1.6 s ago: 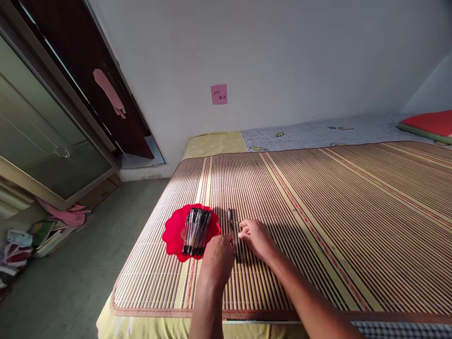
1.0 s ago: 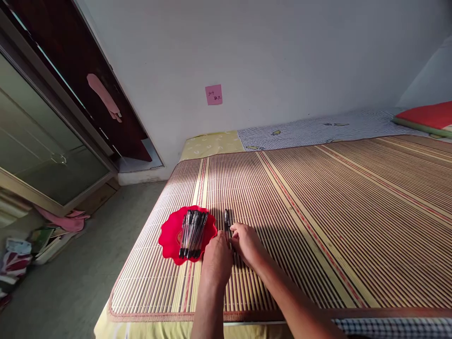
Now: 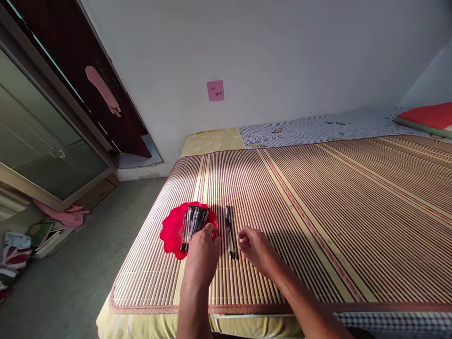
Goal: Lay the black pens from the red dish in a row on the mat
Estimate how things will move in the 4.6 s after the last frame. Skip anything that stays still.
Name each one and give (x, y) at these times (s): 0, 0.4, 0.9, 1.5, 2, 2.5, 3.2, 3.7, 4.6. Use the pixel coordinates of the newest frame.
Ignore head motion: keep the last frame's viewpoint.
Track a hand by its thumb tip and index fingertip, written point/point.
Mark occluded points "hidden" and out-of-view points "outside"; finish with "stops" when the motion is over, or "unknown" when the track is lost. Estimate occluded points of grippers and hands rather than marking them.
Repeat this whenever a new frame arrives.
black pen: (232, 241) (232, 241) (232, 241) (239, 239) (247, 238) (239, 240) (233, 239) stops
left hand: (215, 238)/(219, 237) (209, 227)/(213, 232) (209, 224)/(212, 230) (214, 227)/(215, 233) (243, 236)/(241, 233) (227, 241)/(231, 237) (227, 241)/(228, 236) (228, 241)/(227, 235) (226, 236)/(224, 232)
right hand: (242, 243)/(237, 242) (241, 247)/(237, 246) (226, 211)/(227, 206) (226, 211)/(226, 206) (252, 226)/(249, 220) (244, 232)/(238, 225) (234, 234)/(229, 223) (234, 231)/(228, 221) (236, 227)/(230, 222)

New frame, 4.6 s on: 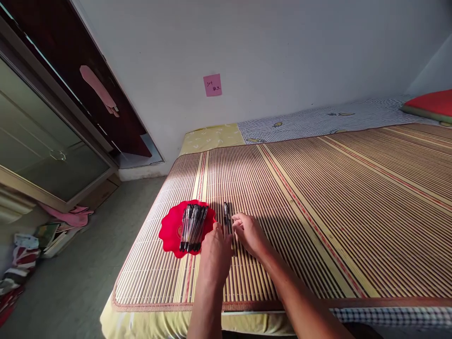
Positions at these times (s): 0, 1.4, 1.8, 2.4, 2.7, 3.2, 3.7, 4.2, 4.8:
black pen: hidden (186, 227) (186, 226) (231, 216) (258, 226) (255, 227) (211, 226) (199, 226) (199, 227)
clear and black pen cap: hidden hidden hidden (236, 194) (265, 203) (259, 210) (266, 188) (233, 203) (233, 208)
left hand: (225, 234)/(223, 229) (191, 234)/(187, 239) (191, 233)/(187, 240) (229, 225)/(224, 232) (255, 233)/(251, 239) (263, 220)/(256, 231) (218, 214)/(218, 221) (199, 213)/(202, 214) (201, 213)/(202, 214)

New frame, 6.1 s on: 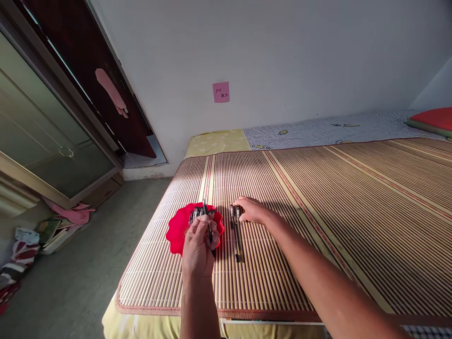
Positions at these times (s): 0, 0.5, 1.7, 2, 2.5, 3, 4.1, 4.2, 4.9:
black pen: (210, 230) (211, 229) (225, 228) (248, 227) (255, 228) (257, 231) (268, 244) (263, 245) (259, 232)
thin pen refill: hidden hidden hidden hidden hidden hidden (278, 215) (288, 214) (264, 222)
left hand: (211, 215)/(212, 216) (211, 215)/(213, 217) (232, 217)/(223, 221) (261, 221)/(250, 224) (267, 223)/(263, 229) (272, 224)/(262, 234) (272, 228)/(275, 245) (271, 232)/(270, 250) (267, 220)/(264, 233)
right hand: (241, 221)/(231, 207) (241, 218)/(230, 210) (244, 204)/(238, 204) (258, 210)/(256, 214) (267, 207)/(267, 216) (267, 210)/(268, 216) (281, 203)/(278, 205) (305, 192)/(303, 193) (265, 204)/(261, 209)

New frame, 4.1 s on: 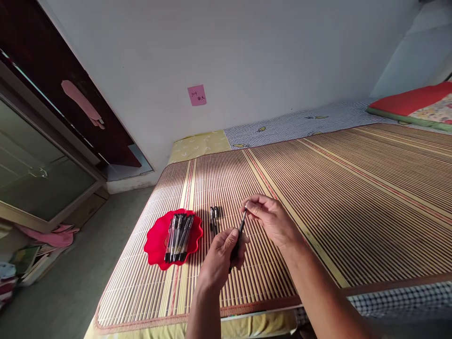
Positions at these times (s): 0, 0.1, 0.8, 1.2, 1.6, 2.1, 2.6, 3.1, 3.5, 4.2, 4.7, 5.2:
black pen: (237, 244) (234, 245) (229, 233) (233, 238) (235, 246) (226, 243) stops
thin pen refill: (244, 215) (253, 213) (232, 223) hidden hidden hidden hidden hidden hidden hidden hidden hidden
left hand: (239, 228)/(245, 244) (238, 233)/(241, 249) (232, 221)/(235, 233) (231, 222)/(235, 238) (210, 228)/(214, 240) (206, 240)/(212, 245) (215, 252)/(221, 239) (216, 252)/(221, 236) (217, 252)/(221, 237) (210, 244)/(213, 233) (203, 235)/(205, 231) (208, 242)/(212, 232)
right hand: (245, 203)/(244, 205) (265, 191)/(265, 191) (230, 207)/(231, 211) (226, 217)/(230, 219) (227, 222)/(232, 225) (223, 224)/(225, 228) (235, 252)/(224, 240) (236, 264)/(229, 254) (235, 261)/(228, 255) (232, 262)/(224, 249) stops

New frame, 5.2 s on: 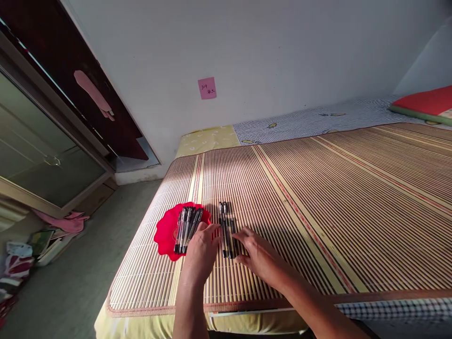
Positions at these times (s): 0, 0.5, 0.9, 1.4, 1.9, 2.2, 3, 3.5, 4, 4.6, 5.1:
left hand: (217, 235)/(221, 226) (218, 237)/(224, 228) (219, 236)/(225, 227) (222, 242)/(230, 235) (224, 243)/(232, 241) (225, 243)/(233, 238) (224, 245)/(232, 237) (223, 246)/(231, 232) (226, 246)/(231, 231) (220, 238)/(225, 226) (178, 225)/(181, 223)
right hand: (237, 259)/(230, 243) (236, 260)/(228, 243) (234, 261)/(229, 243) (235, 259)/(229, 240) (234, 259)/(229, 241) (234, 259)/(228, 240) (236, 257)/(227, 237) (237, 257)/(226, 238) (236, 256)/(228, 241) (241, 257)/(227, 237) (239, 248)/(230, 233)

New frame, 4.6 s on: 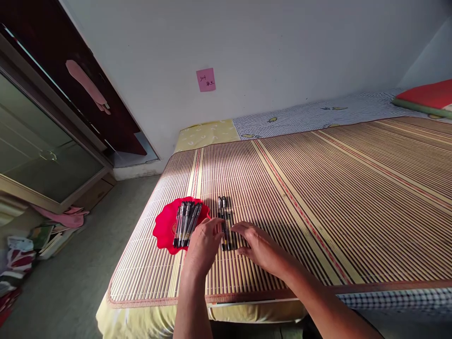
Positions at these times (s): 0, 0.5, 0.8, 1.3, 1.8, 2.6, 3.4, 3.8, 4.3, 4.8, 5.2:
black pen: hidden hidden hidden (180, 223) (240, 221) (259, 226) (182, 222) (186, 222) (188, 222) (190, 223) (193, 222)
clear and black pen cap: hidden hidden hidden hidden (249, 202) (265, 210) (239, 197) (231, 200) stops
left hand: (219, 233)/(224, 221) (176, 219)/(179, 218) (179, 223)/(180, 226) (192, 229)/(188, 235) (242, 227)/(234, 234) (266, 221)/(263, 233) (182, 208)/(186, 210) (186, 209)/(189, 211) (188, 208)/(192, 210) (190, 207)/(195, 209) (195, 208)/(198, 209)
right hand: (239, 250)/(226, 231) (237, 241)/(229, 227) (239, 233)/(234, 225) (238, 233)/(234, 227) (253, 206)/(245, 208) (260, 207)/(260, 213) (233, 195)/(235, 197) (226, 198)/(229, 201) (237, 210)/(228, 199) (231, 212)/(227, 202) (230, 212)/(228, 201)

